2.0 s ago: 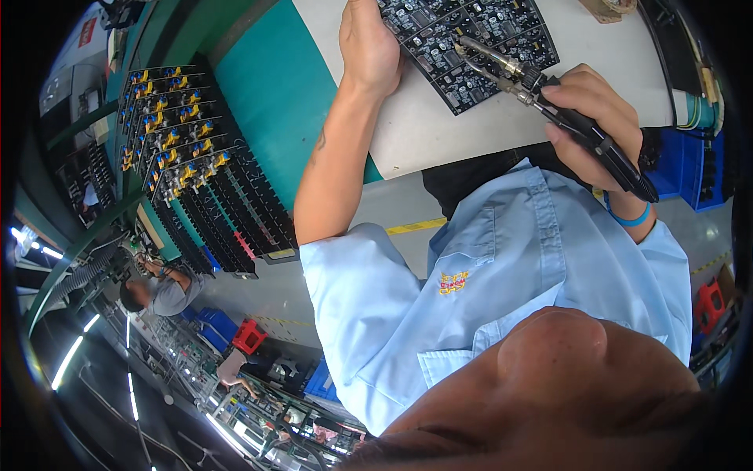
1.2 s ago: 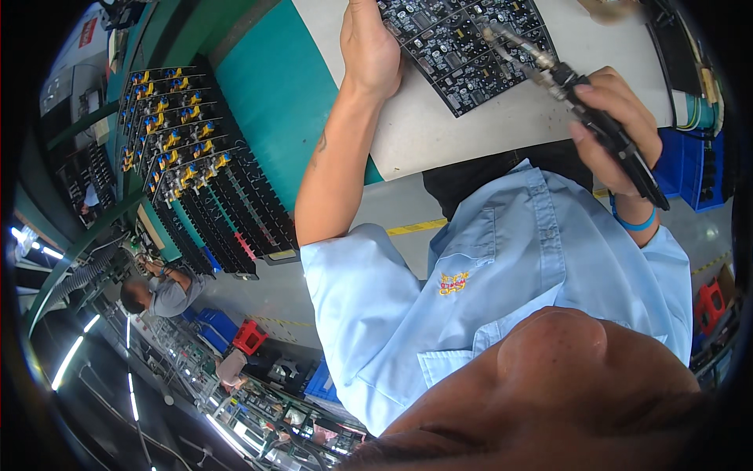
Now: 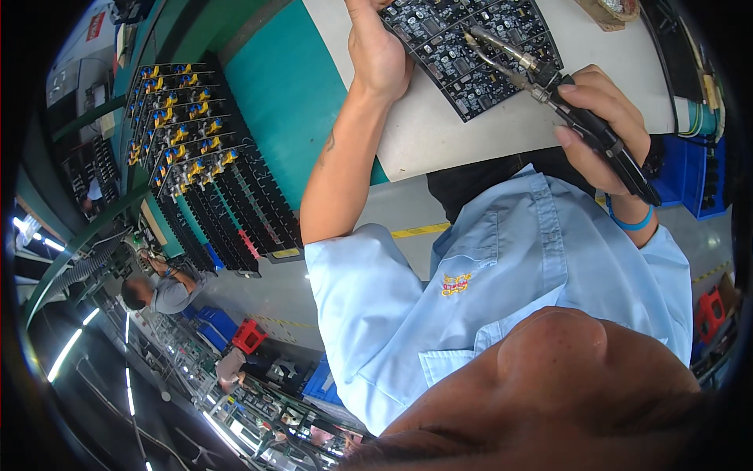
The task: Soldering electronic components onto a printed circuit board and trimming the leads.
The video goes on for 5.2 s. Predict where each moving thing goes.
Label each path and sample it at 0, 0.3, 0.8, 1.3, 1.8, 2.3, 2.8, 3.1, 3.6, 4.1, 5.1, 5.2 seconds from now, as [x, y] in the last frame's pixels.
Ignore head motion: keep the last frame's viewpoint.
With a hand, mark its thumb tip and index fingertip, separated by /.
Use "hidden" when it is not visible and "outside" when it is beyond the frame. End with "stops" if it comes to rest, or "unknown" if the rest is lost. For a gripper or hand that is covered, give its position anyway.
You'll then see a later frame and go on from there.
black soldering iron with solder feeder: [569, 108] [563, 105] [554, 101] [549, 100] [547, 99] [562, 100] [552, 98] [548, 97] [551, 97] [637, 81] [548, 90] [547, 89]
right hand: [565, 130]/[556, 91] [559, 127]/[548, 86] [551, 121]/[535, 82] [546, 117]/[529, 81] [546, 117]/[527, 81] [556, 121]/[540, 80] unknown

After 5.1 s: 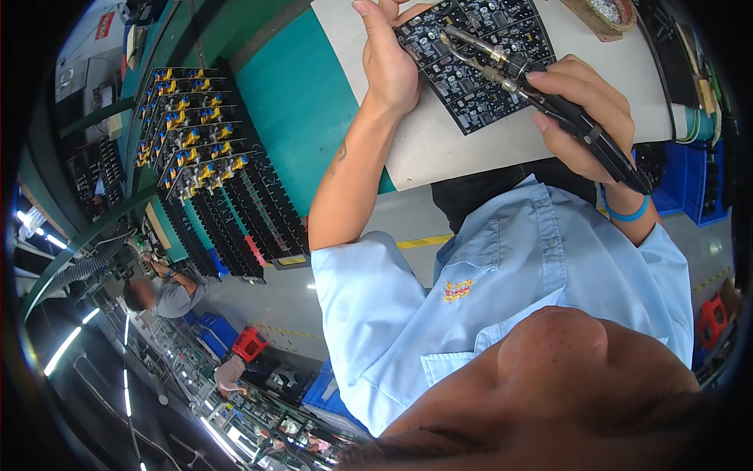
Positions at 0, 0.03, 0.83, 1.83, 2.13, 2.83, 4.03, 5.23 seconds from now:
black soldering iron with solder feeder: [548, 101] [547, 101] [547, 100] [634, 68] [634, 67] [642, 67] [658, 82] [592, 145]
left hand: [348, 7]/outside [348, 7]/outside [347, 8]/outside [332, 11]/outside [350, 6]/outside outside outside [342, 5]/[408, 2]
right hand: [547, 121]/[531, 80] [546, 120]/[530, 80] [547, 119]/[529, 79] [623, 85]/[636, 59] [628, 91]/[637, 64] [633, 69]/[639, 45] [651, 76]/[655, 55] [586, 167]/[592, 134]

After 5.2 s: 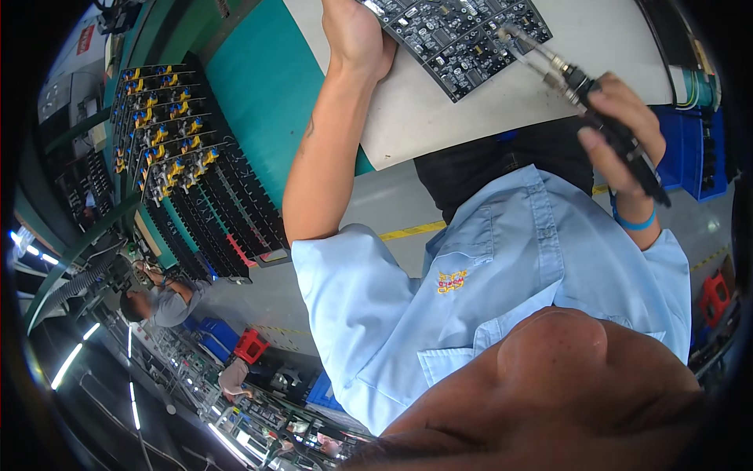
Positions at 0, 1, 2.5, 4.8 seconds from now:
black soldering iron with solder feeder: [591, 101] [563, 135] [635, 42] [628, 34]
right hand: [586, 128]/[589, 87] [561, 152]/[546, 123] [618, 40]/[631, 18] [617, 43]/[626, 14]

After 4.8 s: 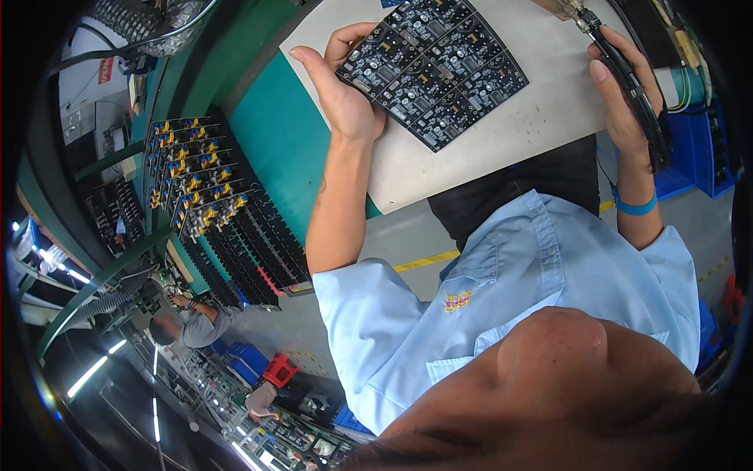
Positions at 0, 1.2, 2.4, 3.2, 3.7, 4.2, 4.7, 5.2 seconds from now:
black circuit board panel: [433, 68] [433, 65] [458, 67] [298, 124] [358, 134] [358, 130] [364, 119] [333, 148]
left hand: [283, 59]/[378, 27] [281, 57]/[375, 24] [413, 89]/[401, 15] [343, 138]/[300, 97] [349, 140]/[308, 126] [353, 147]/[305, 127] [349, 122]/[316, 101] [319, 153]/[273, 128]

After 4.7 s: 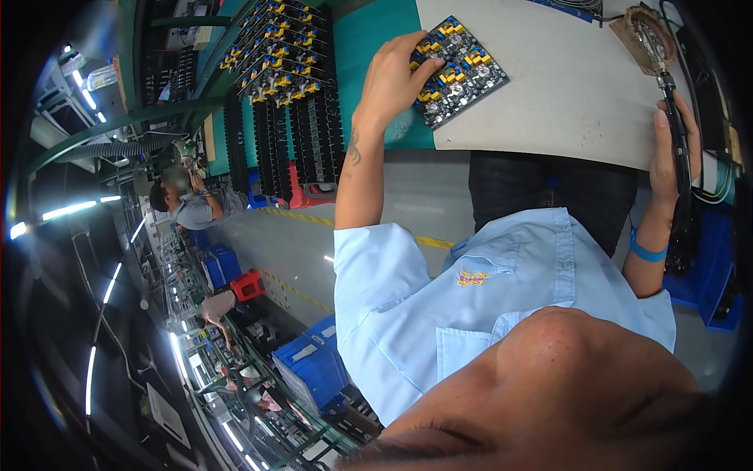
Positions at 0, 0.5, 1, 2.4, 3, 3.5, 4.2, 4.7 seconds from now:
black soldering iron with solder feeder: [674, 115] [671, 104] [686, 92] [698, 96] [698, 108] [698, 110] [677, 114] [666, 109]
black circuit board panel: [454, 71] [423, 73] hidden hidden hidden hidden hidden hidden
black circuit board panel: hidden hidden hidden hidden hidden [282, 46] [265, 83] [483, 38]
left hand: [441, 66]/[421, 38] [408, 73]/[384, 32] [203, 148]/[180, 146] [241, 65]/[223, 53] [248, 64]/[231, 51] [247, 66]/[231, 65] [309, 67]/[227, 98] [515, 98]/outside
right hand: [658, 113]/[671, 92] [660, 109]/[671, 89] [678, 96]/[682, 78] [694, 99]/[693, 79] [693, 104]/[693, 84] [695, 115]/[696, 94] [667, 116]/[672, 92] [655, 115]/[664, 90]

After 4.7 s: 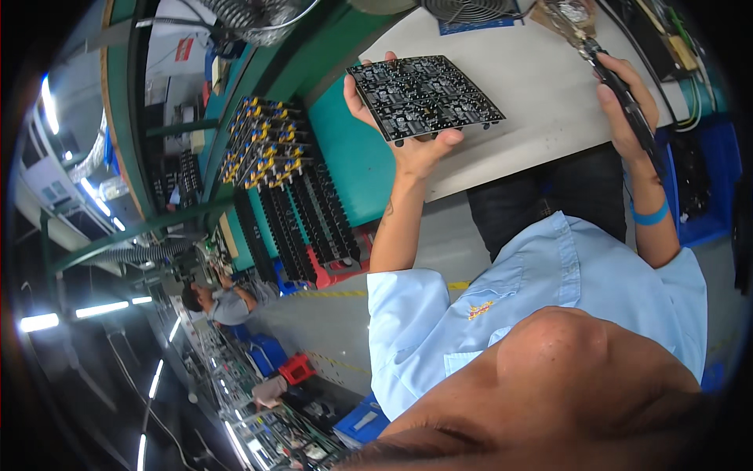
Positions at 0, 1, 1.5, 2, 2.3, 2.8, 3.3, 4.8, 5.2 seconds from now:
black soldering iron with solder feeder: [606, 75] [618, 86] [619, 80] [617, 75] [618, 78] [618, 81] [614, 79] [618, 81] [619, 83]
black circuit board panel: [424, 95] [456, 124] [462, 122] [467, 124] [476, 126] [475, 124] [478, 120] [457, 90] [451, 89]
left hand: [461, 143]/[339, 81] [416, 100]/[384, 83] [439, 80]/[430, 68] [465, 92]/[449, 57] [445, 98]/[402, 87] [482, 87]/[464, 54] [497, 53]/[479, 30] [431, 65]/[417, 52] [423, 56]/[410, 46]
right hand: [600, 88]/[597, 57] [607, 96]/[608, 70] [613, 89]/[611, 59] [612, 86]/[610, 56] [612, 88]/[610, 58] [612, 89]/[609, 57] [604, 87]/[606, 60] [608, 90]/[612, 64] [608, 90]/[612, 65]

